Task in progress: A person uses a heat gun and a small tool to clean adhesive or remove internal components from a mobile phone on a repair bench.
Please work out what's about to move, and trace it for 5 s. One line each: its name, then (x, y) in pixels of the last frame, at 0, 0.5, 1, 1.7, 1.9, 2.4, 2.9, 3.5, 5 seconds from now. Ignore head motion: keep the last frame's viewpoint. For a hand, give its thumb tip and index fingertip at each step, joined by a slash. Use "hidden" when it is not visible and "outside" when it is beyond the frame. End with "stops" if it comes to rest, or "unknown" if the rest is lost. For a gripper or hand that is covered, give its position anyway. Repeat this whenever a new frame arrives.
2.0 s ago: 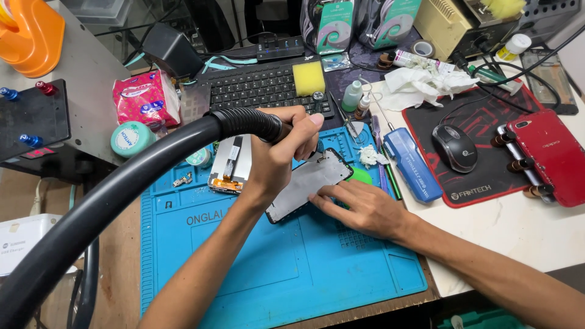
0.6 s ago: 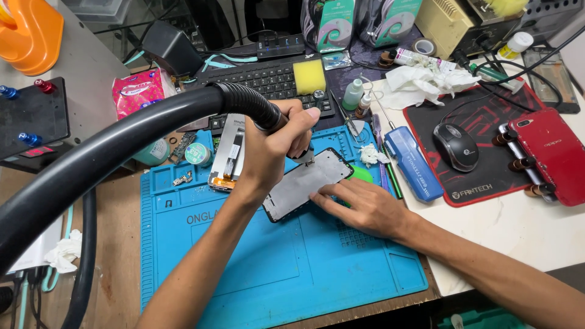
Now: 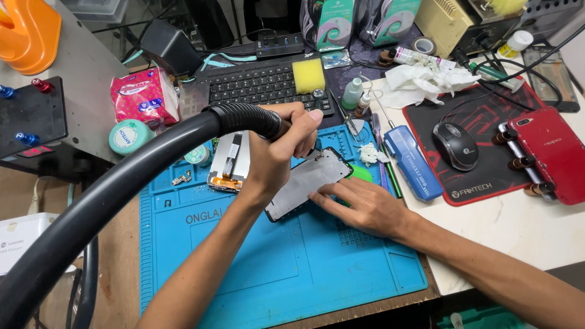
left hand: (324, 111)/(299, 151) (316, 108)/(292, 148) (316, 112)/(289, 145) (319, 112)/(295, 148) (320, 113)/(297, 149) (320, 108)/(300, 149) (319, 107)/(299, 148) (319, 108)/(302, 149) (313, 105)/(297, 145)

